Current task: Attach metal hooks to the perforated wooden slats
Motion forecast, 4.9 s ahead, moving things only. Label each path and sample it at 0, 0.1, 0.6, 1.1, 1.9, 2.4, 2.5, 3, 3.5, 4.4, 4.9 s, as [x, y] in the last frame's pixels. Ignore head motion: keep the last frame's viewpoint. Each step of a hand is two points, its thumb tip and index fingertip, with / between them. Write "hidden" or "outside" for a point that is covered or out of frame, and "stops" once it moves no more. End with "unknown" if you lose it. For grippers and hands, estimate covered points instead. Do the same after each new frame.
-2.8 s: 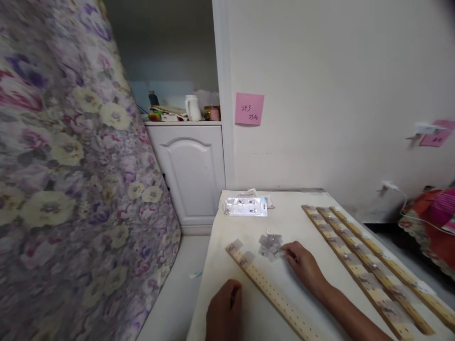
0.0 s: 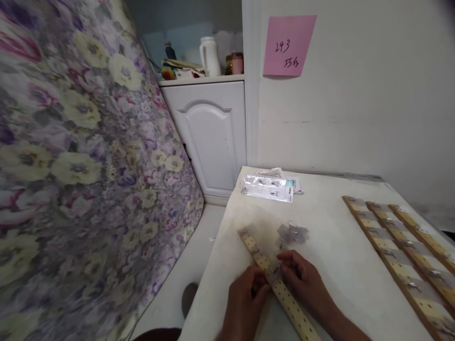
left hand: [266, 288]/[270, 281] [268, 287]/[271, 281] [267, 287]/[272, 280] [267, 285]/[271, 278] [266, 277]/[272, 275] [271, 288]/[278, 276] [271, 289]/[278, 277] [269, 290]/[275, 278] [268, 288]/[275, 278] [267, 290]/[272, 279] [259, 289]/[269, 278]
right hand: [283, 268]/[280, 262] [283, 267]/[280, 261] [283, 267]/[279, 261] [283, 267]/[278, 259] [284, 267]/[278, 261] [284, 268]/[278, 261] [284, 268]/[278, 261] [284, 267]/[279, 262] [288, 271]/[282, 258] [286, 279]/[279, 252] [296, 286]/[291, 271]

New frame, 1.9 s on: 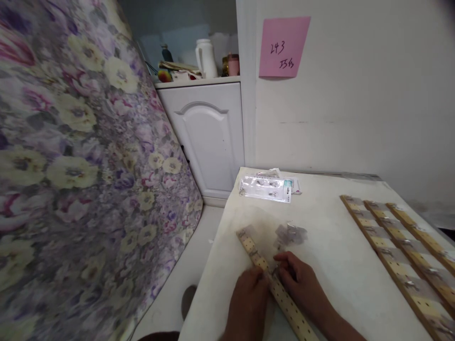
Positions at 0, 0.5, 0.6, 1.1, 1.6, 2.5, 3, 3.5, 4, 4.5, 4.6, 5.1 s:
perforated wooden slat: [279, 292] [279, 292] [279, 292] [281, 294] [282, 296] [280, 295] [279, 292] [271, 285] [263, 277] stops
metal hook with clear adhesive pad: [274, 272] [274, 271] [274, 271] [275, 271] [275, 272] [275, 271] [272, 271] [264, 260] [257, 250] [256, 252] stops
left hand: [263, 278]/[270, 276] [269, 289]/[276, 277] [269, 291]/[276, 278] [266, 292]/[273, 280] [266, 290]/[273, 279] [265, 291]/[270, 280] [257, 291]/[267, 279] [251, 294]/[262, 287] [245, 290]/[257, 287] [244, 287]/[257, 283] [244, 284]/[256, 280] [246, 281]/[255, 273]
right hand: [281, 268]/[276, 262] [281, 269]/[276, 262] [281, 269]/[276, 262] [282, 268]/[277, 263] [286, 272]/[280, 259] [284, 280]/[276, 253] [294, 287]/[289, 272] unknown

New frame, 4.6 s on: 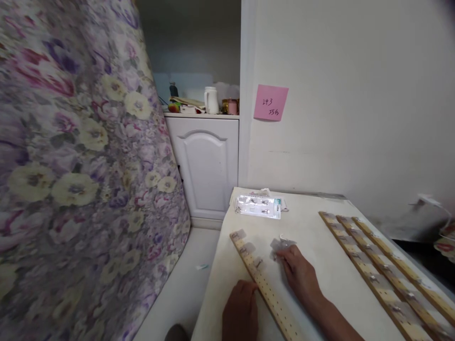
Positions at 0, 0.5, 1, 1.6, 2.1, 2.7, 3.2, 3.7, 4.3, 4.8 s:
metal hook with clear adhesive pad: hidden hidden hidden [276, 253] [276, 255] [284, 252] [273, 275] [264, 287] [269, 293] [269, 290]
left hand: [251, 293]/[261, 289] [252, 290]/[259, 284] [253, 289]/[260, 284] [254, 290]/[261, 288] [254, 290]/[262, 290] [255, 291]/[262, 289] [264, 291]/[261, 277] [262, 288]/[263, 288] [267, 302]/[263, 292] [265, 298]/[264, 291]
right hand: [285, 259]/[278, 256] [270, 264]/[262, 259] [273, 266]/[265, 262] [283, 257]/[276, 253] [283, 261]/[276, 255] [286, 254]/[285, 251] [276, 276]/[275, 271] [278, 275]/[276, 271] [277, 283]/[277, 282] [278, 286]/[275, 278]

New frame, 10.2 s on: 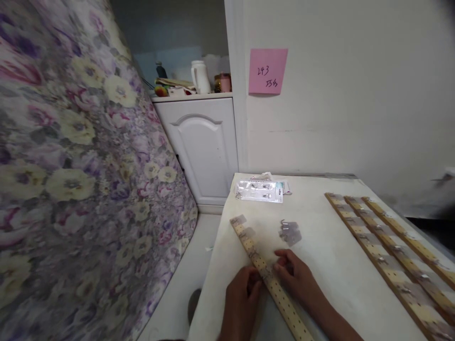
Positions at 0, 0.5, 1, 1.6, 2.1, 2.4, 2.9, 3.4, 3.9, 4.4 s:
perforated wooden slat: [270, 280] [266, 275] [263, 270] [261, 264] [261, 264] [261, 264] [261, 264] [261, 264] [263, 269] [264, 269]
metal hook with clear adhesive pad: [253, 252] [252, 246] [252, 241] [249, 237] stops
metal hook with clear adhesive pad: [267, 271] [264, 265] [261, 259] [257, 255] stops
metal hook with clear adhesive pad: hidden hidden [292, 240] [292, 240] [291, 236] [291, 237] [278, 254] [266, 274] stops
left hand: [258, 281]/[263, 276] [256, 280]/[261, 282] [254, 281]/[259, 288] [256, 277]/[261, 282] [257, 275]/[263, 279] [259, 274]/[263, 278] [261, 271]/[264, 273] [267, 282]/[261, 272] [269, 288]/[265, 277] [267, 288]/[263, 273]

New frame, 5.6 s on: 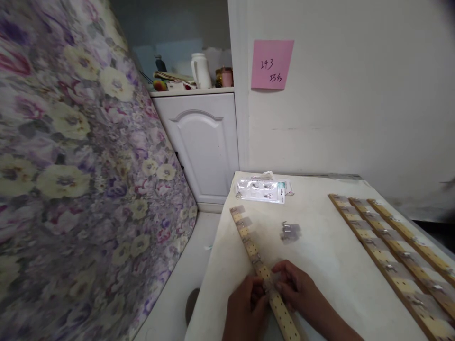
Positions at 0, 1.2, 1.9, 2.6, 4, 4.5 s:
left hand: [266, 296]/[268, 288] [266, 295]/[270, 292] [267, 295]/[270, 291] [266, 290]/[266, 285] [271, 289]/[270, 284] [262, 283]/[264, 282]
right hand: [279, 285]/[274, 274] [278, 284]/[275, 275] [272, 285]/[275, 277] [273, 285]/[274, 277] [273, 283]/[274, 273] [291, 237]/[286, 229]

